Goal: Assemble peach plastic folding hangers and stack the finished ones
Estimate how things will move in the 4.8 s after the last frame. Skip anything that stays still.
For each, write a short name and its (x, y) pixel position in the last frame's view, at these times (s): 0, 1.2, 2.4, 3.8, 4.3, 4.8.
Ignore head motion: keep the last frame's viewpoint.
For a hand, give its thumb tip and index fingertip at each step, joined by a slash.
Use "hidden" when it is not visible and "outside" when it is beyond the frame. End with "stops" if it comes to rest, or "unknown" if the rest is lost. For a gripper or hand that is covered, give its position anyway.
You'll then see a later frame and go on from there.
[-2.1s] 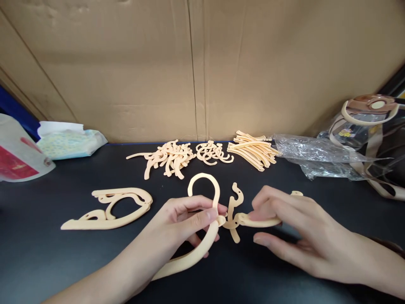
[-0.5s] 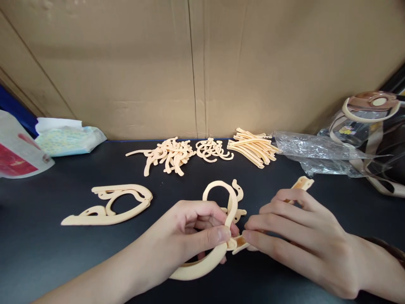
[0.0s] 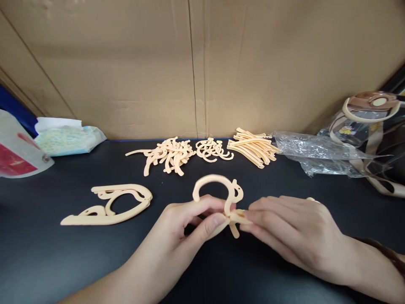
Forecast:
peach folding hanger with hook: (226, 215) (298, 180) (294, 188) (282, 210) (277, 214) (278, 214)
long peach hanger arm: (266, 215) (346, 170) hidden (332, 223) (333, 228) (327, 216)
peach hanger end clip: (233, 227) (216, 216) (201, 211) (208, 233) (208, 234) (206, 232)
left hand: (232, 215)/(239, 224) (212, 214)/(223, 190) (204, 211)/(193, 227) (221, 239)/(199, 241) (220, 240)/(197, 242) (220, 231)/(205, 232)
right hand: (253, 223)/(248, 223) (267, 191)/(249, 183) (252, 200)/(244, 187) (247, 233)/(235, 216) (246, 240)/(230, 215) (246, 233)/(234, 213)

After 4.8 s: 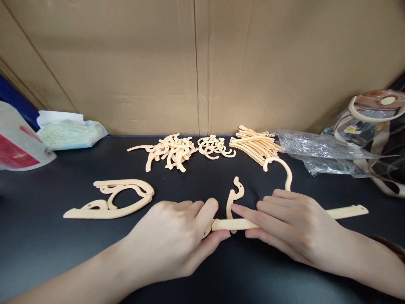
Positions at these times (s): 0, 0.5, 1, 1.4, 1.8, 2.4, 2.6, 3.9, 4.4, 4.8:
peach folding hanger with hook: (282, 211) (271, 175) (266, 184) (265, 185) (256, 205) (234, 189) (219, 180) (228, 235) (244, 280) (217, 278)
long peach hanger arm: (333, 214) (316, 193) (303, 176) (307, 183) (301, 181) (251, 151) (209, 143) (234, 193) (259, 231) (249, 236)
peach hanger end clip: (208, 228) (222, 210) (236, 190) (223, 196) (211, 201) (194, 208) (188, 209) (191, 279) (161, 260) (136, 245)
peach hanger end clip: (232, 198) (232, 198) (232, 198) (232, 198) (232, 198) (232, 198) (231, 201) (270, 186) (271, 190) (275, 194)
left hand: (223, 227)/(207, 227) (195, 187)/(204, 187) (210, 217)/(232, 195) (210, 221)/(243, 215) (203, 213)/(246, 205) (210, 207)/(214, 179) (210, 204)/(200, 178) (205, 283)/(233, 208) (212, 286)/(250, 270) (223, 285)/(237, 260)
right hand: (248, 229)/(236, 210) (274, 174)/(264, 168) (270, 187)/(262, 178) (274, 184)/(275, 163) (266, 203)/(255, 198) (275, 178)/(271, 151) (252, 226)/(234, 201) (262, 186)/(266, 189) (251, 200)/(250, 195) (253, 211)/(261, 201)

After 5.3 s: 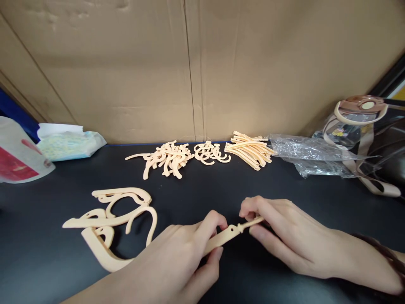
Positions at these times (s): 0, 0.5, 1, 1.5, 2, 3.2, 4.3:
peach folding hanger with hook: (144, 252) (144, 250) (146, 248) (152, 244) (151, 246) (202, 239) (244, 234)
long peach hanger arm: (209, 245) (211, 248) (219, 249) (231, 247) (216, 252) (231, 231) (252, 220)
peach hanger end clip: (104, 234) (104, 232) (102, 231) (104, 230) (101, 240) hidden (223, 227)
peach hanger end clip: (254, 222) (258, 227) (249, 234) (247, 241) (255, 241) (228, 201) (233, 210)
left hand: (215, 247)/(225, 248) (222, 251)/(233, 226) (226, 255)/(234, 237) (226, 253)/(235, 257) (226, 253)/(229, 244) (215, 248)/(232, 237) (220, 272)/(236, 210)
right hand: (249, 229)/(242, 222) (252, 232)/(241, 218) (247, 241)/(254, 253) (244, 255)/(248, 262) (241, 249)/(242, 242) (250, 228)/(227, 210) (250, 203)/(240, 203)

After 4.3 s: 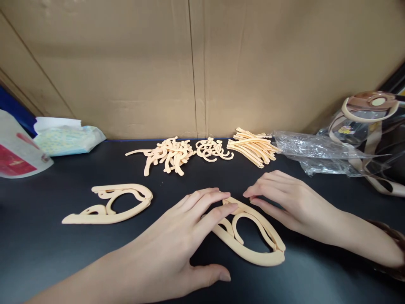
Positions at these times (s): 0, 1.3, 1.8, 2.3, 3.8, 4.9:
peach folding hanger with hook: (250, 234) hidden (116, 202) (116, 198) (115, 193) (115, 189)
folded peach plastic hanger: (114, 205) (114, 205) (114, 205) (115, 206) (115, 199) (115, 196)

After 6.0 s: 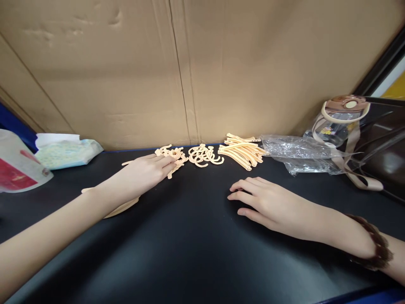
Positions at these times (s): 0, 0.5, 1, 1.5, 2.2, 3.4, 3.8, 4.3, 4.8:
peach hanger end clip: hidden hidden (206, 216) (207, 223) (220, 238) (217, 239) (215, 235) (215, 233) (213, 227)
peach hanger end clip: hidden hidden (211, 206) (215, 208) (215, 223) (215, 224) (213, 219) stops
peach plastic hanger hook: hidden hidden (214, 161) (211, 159) (209, 200) stops
left hand: (165, 168)/(177, 167) (156, 160)/(173, 160) (185, 195)/(197, 198) (180, 205)/(211, 194) (196, 210)/(200, 212) (201, 233)/(205, 236) (202, 230)/(207, 223) (202, 231)/(210, 209) (199, 228)/(198, 229)
right hand: (240, 210)/(231, 203) (240, 211)/(231, 203) (237, 207)/(229, 201) (211, 159)/(215, 162) (222, 202)/(222, 205) (234, 230)/(222, 232) (228, 230)/(217, 226) (226, 235)/(214, 228) (236, 229)/(221, 228)

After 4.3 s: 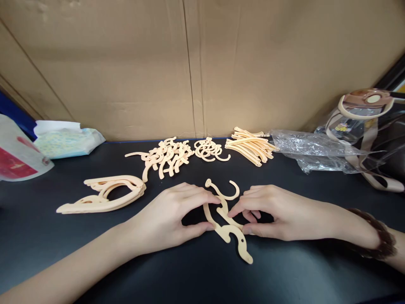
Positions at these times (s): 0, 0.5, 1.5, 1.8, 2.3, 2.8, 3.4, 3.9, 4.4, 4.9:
peach hanger end clip: (227, 231) (225, 224) (222, 211) (222, 211) (216, 214) (217, 216) (218, 221) (210, 220) (210, 222) (201, 197)
peach hanger end clip: (225, 214) (226, 213) (226, 204) (222, 204) (218, 205) (216, 203) (215, 206) (215, 205) (213, 201) (215, 201)
left hand: (213, 227)/(222, 205) (210, 225)/(208, 225) (208, 211)/(210, 206) (207, 210)/(209, 200) (208, 203)/(204, 202) (208, 213)/(210, 203) (204, 224)/(207, 212) (195, 205)/(210, 202) (184, 204)/(196, 198) (203, 222)/(192, 215)
right hand: (240, 233)/(226, 224) (249, 227)/(233, 225) (236, 213)/(234, 212) (237, 234)/(239, 216) (236, 219)/(239, 215) (241, 203)/(245, 210) (240, 216)/(241, 219) (239, 223)/(243, 217) (237, 212)/(229, 209) (237, 211)/(229, 210)

